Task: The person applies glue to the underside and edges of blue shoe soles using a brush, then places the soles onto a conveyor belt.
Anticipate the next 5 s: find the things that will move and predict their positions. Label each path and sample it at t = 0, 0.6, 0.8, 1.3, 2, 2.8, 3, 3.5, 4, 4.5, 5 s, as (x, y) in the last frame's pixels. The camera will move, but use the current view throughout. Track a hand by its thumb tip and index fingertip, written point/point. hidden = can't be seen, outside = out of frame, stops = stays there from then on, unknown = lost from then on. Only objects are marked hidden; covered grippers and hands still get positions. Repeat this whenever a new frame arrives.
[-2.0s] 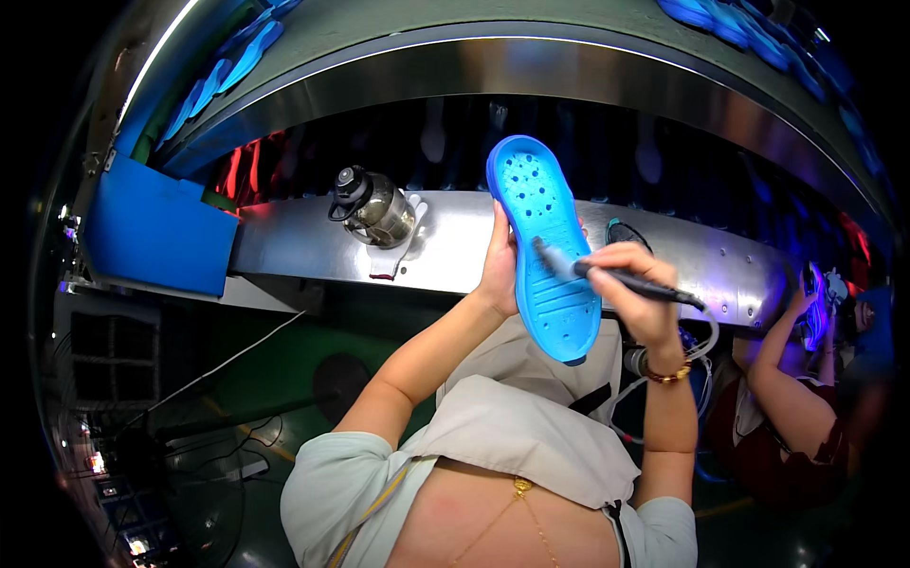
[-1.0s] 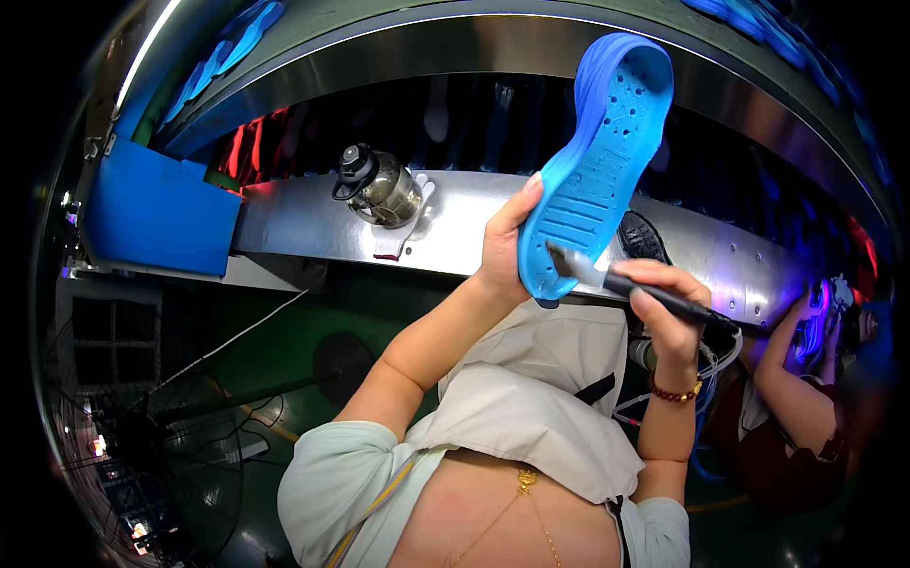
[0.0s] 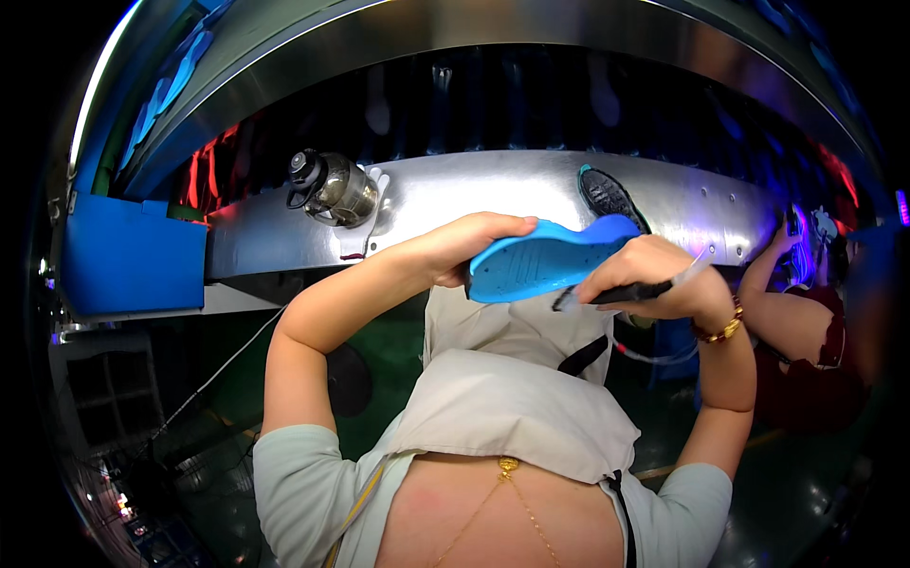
black glue brush with hose: (626, 293) (607, 225) (639, 194) (662, 250) (649, 250) (642, 238) (655, 233) (660, 225) (625, 251) (579, 282) (594, 221)
blue shoe sole: (552, 261) (544, 216) (544, 220) (478, 127) (195, 53) stops
blue shoe sole: hidden hidden hidden outside outside outside outside (536, 208) (550, 256) (499, 207) (525, 210)
left hand: (537, 219)/(545, 241) (498, 190)/(537, 206) (503, 193)/(541, 207) (400, 141)/(459, 126) outside outside (401, 10)/outside (475, 175)/(525, 187) (485, 183)/(568, 193) (440, 170)/(523, 171) (454, 167)/(542, 167)
right hand: (610, 308)/(592, 293) (591, 226)/(583, 221) (634, 187)/(627, 184) (689, 249)/(668, 240) (674, 245)/(661, 237) (652, 233)/(638, 220) (653, 229)/(643, 211) (653, 227)/(647, 205) (603, 183)/(597, 171) (560, 293)/(552, 279) (580, 227)/(570, 212)

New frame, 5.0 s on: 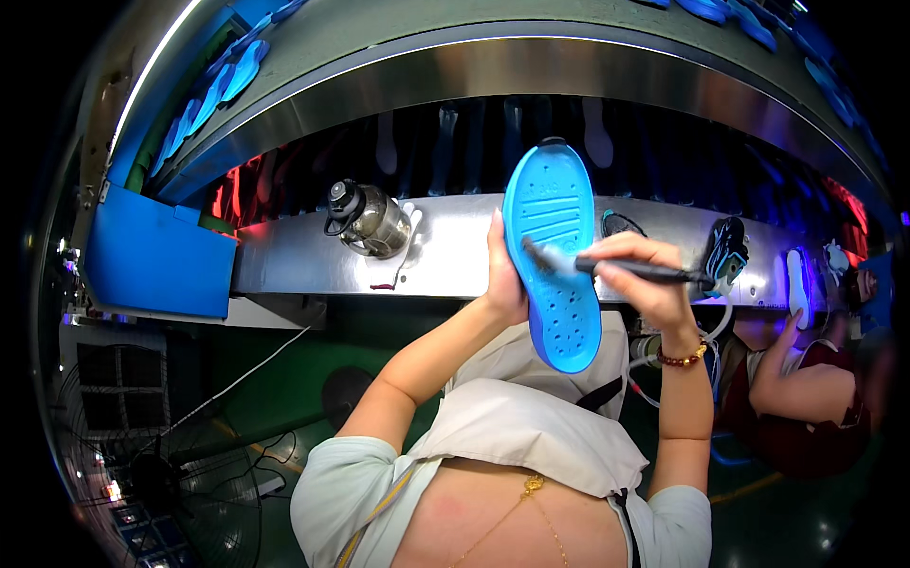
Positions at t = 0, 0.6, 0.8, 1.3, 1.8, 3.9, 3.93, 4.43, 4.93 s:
black glue brush with hose: (614, 267) (617, 301) (626, 307) (612, 287) (615, 334) (605, 329) (609, 330) (618, 304) (608, 335)
blue shoe sole: (553, 256) (505, 208) (503, 206) (555, 185) (595, 272) (505, 211) (506, 208) (544, 176) (574, 199)
left hand: (488, 211)/(569, 214) (419, 204)/(521, 167) (414, 191)/(519, 163) (479, 214)/(558, 200) (550, 243)/(582, 255) (432, 173)/(524, 161) (431, 169)/(524, 158) (488, 193)/(537, 174) (516, 184)/(560, 186)
right hand: (601, 272)/(593, 258) (603, 310)/(596, 288) (618, 320)/(612, 300) (616, 285)/(605, 271) (603, 351)/(590, 332) (590, 340)/(578, 321) (597, 333)/(586, 313) (604, 310)/(594, 288) (592, 346)/(580, 331)

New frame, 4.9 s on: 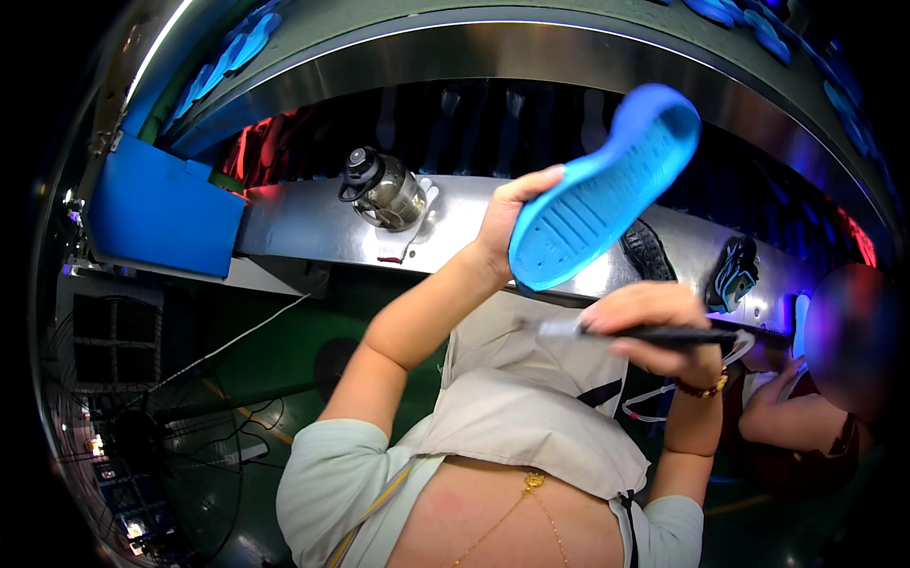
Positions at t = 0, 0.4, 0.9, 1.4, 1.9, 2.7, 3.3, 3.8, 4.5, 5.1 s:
black glue brush with hose: (626, 332) (638, 314) (661, 293) (624, 272) (687, 286) (678, 309) (686, 297) (691, 301) (695, 287) (698, 302)
blue shoe sole: (607, 192) (599, 284) (573, 264) (566, 239) (414, 38) (277, 24) stops
blue shoe sole: hidden hidden hidden outside outside outside (669, 53) (651, 66) (550, 229) (569, 205)
left hand: (550, 169)/(593, 177) (596, 249)/(607, 267) (555, 231)/(575, 246) (537, 213)/(571, 233) (327, 57)/(390, 24) (641, 8)/outside (638, 151)/(633, 138) (632, 177)/(621, 170) (554, 258)/(552, 247) (680, 13)/outside
right hand: (607, 342)/(598, 324) (629, 329)/(616, 310) (646, 310)/(636, 292) (610, 258)/(610, 246) (700, 282)/(686, 269) (690, 309)/(680, 299) (699, 296)/(690, 286) (704, 301)/(695, 292) (709, 293)/(703, 283) (694, 303)/(698, 286)

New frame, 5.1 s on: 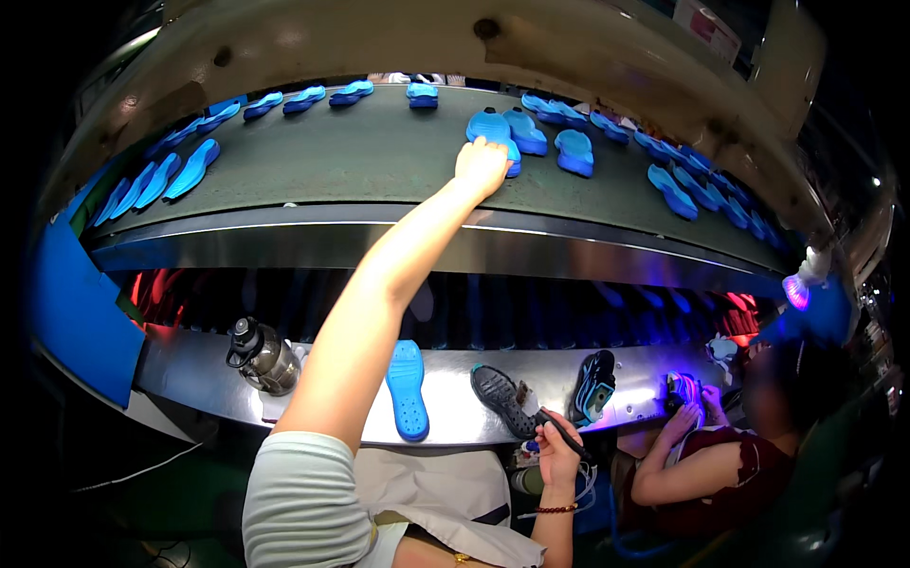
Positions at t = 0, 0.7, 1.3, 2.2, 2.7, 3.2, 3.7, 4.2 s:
black glue brush with hose: (552, 423) (554, 423) (464, 387) (464, 433) (476, 426) (484, 437) (474, 440) (475, 456)
blue shoe sole: (493, 141) (426, 371) (442, 419) (417, 401) (386, 368) (393, 361) (448, 368) (447, 425)
left hand: (514, 169)/(500, 159) (399, 368)/(448, 364) (399, 385)/(456, 389) (363, 370)/(433, 370) (323, 354)/(406, 342) (328, 334)/(418, 337) (396, 373)/(433, 372) (420, 395)/(440, 412)
right hand: (548, 425)/(550, 410) (561, 426)/(558, 411) (458, 388)/(458, 380) (454, 435)/(446, 420) (468, 439)/(461, 426) (478, 449)/(468, 435) (467, 451)/(457, 437) (467, 465)/(456, 451)

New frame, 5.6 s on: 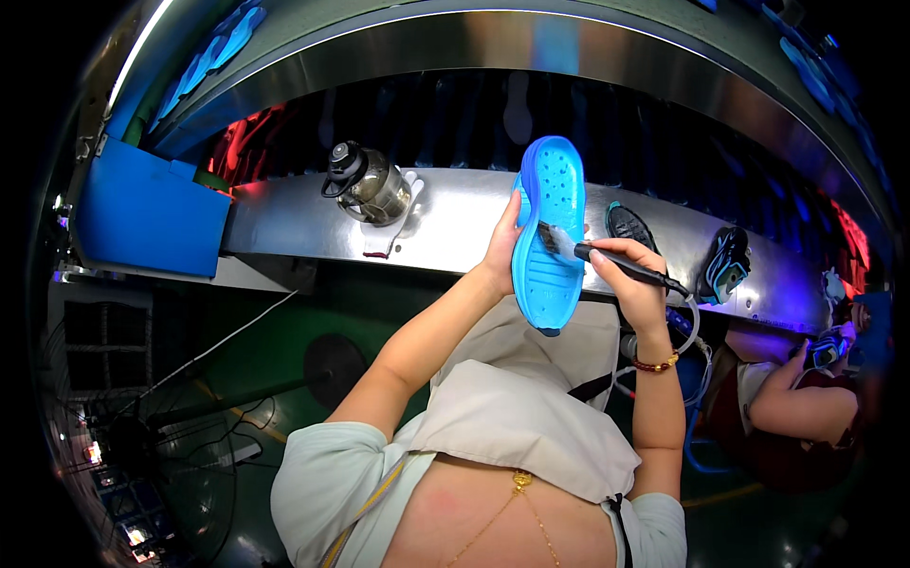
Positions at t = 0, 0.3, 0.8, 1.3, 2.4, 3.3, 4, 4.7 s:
black glue brush with hose: (609, 258) (594, 319) (597, 298) (607, 297) (617, 339) (638, 306) (591, 228) (591, 238)
blue shoe sole: (549, 234) (535, 225) (523, 196) (531, 181) (597, 263) (546, 257) (538, 253) (537, 218)
left hand: (511, 190)/(573, 206) (498, 183)/(567, 194) (472, 161)/(554, 159) (491, 149)/(558, 152) (574, 218)/(593, 241) (527, 227)/(544, 239) (549, 224)/(559, 235) (511, 203)/(540, 207)
right hand: (592, 260)/(590, 247) (577, 314)/(572, 299) (588, 305)/(581, 285) (606, 301)/(600, 283) (604, 337)/(592, 322) (622, 317)/(616, 301) (575, 214)/(578, 232) (576, 225)/(576, 219)

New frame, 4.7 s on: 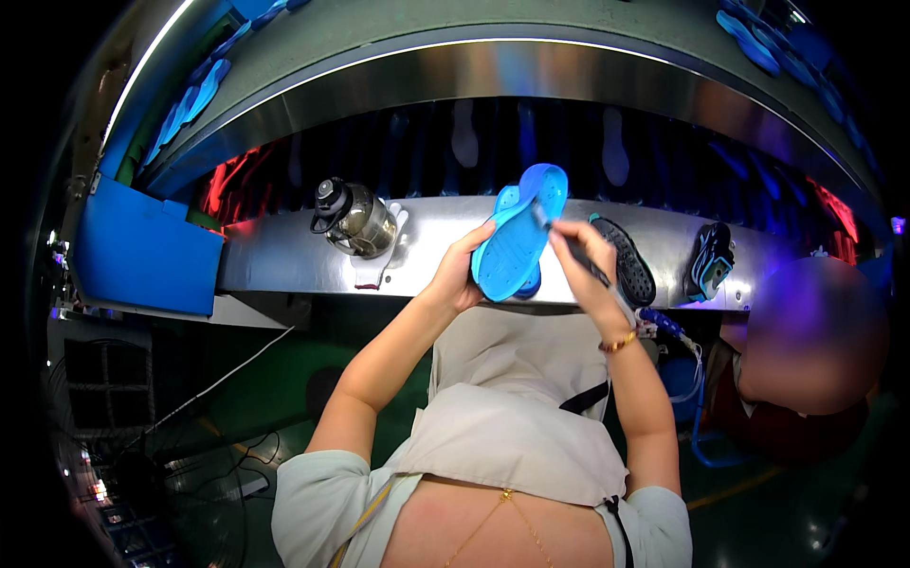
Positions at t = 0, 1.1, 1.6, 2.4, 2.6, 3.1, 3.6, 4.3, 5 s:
black glue brush with hose: (572, 247) (671, 182) hidden hidden hidden hidden hidden hidden hidden
blue shoe sole: (519, 234) outside stops
blue shoe sole: hidden outside outside (694, 7) (740, 34) (662, 14) (526, 65) (544, 291) (495, 305)
blue shoe sole: hidden outside outside (741, 44) (770, 65) stops
left hand: (492, 221)/(521, 223) outside outside (731, 51)/(745, 49) (761, 74)/(769, 64) (627, 29)/(633, 17) (460, 119)/(491, 107) (516, 301)/(544, 298) (482, 298)/(500, 300)
right hand: (557, 237)/(556, 231) (655, 161)/(698, 122) (636, 135)/(669, 95) (632, 133)/(654, 94) (630, 137)/(638, 108) (643, 129)/(661, 89) (633, 129)/(662, 87) (634, 129)/(664, 87) (641, 131)/(669, 90)

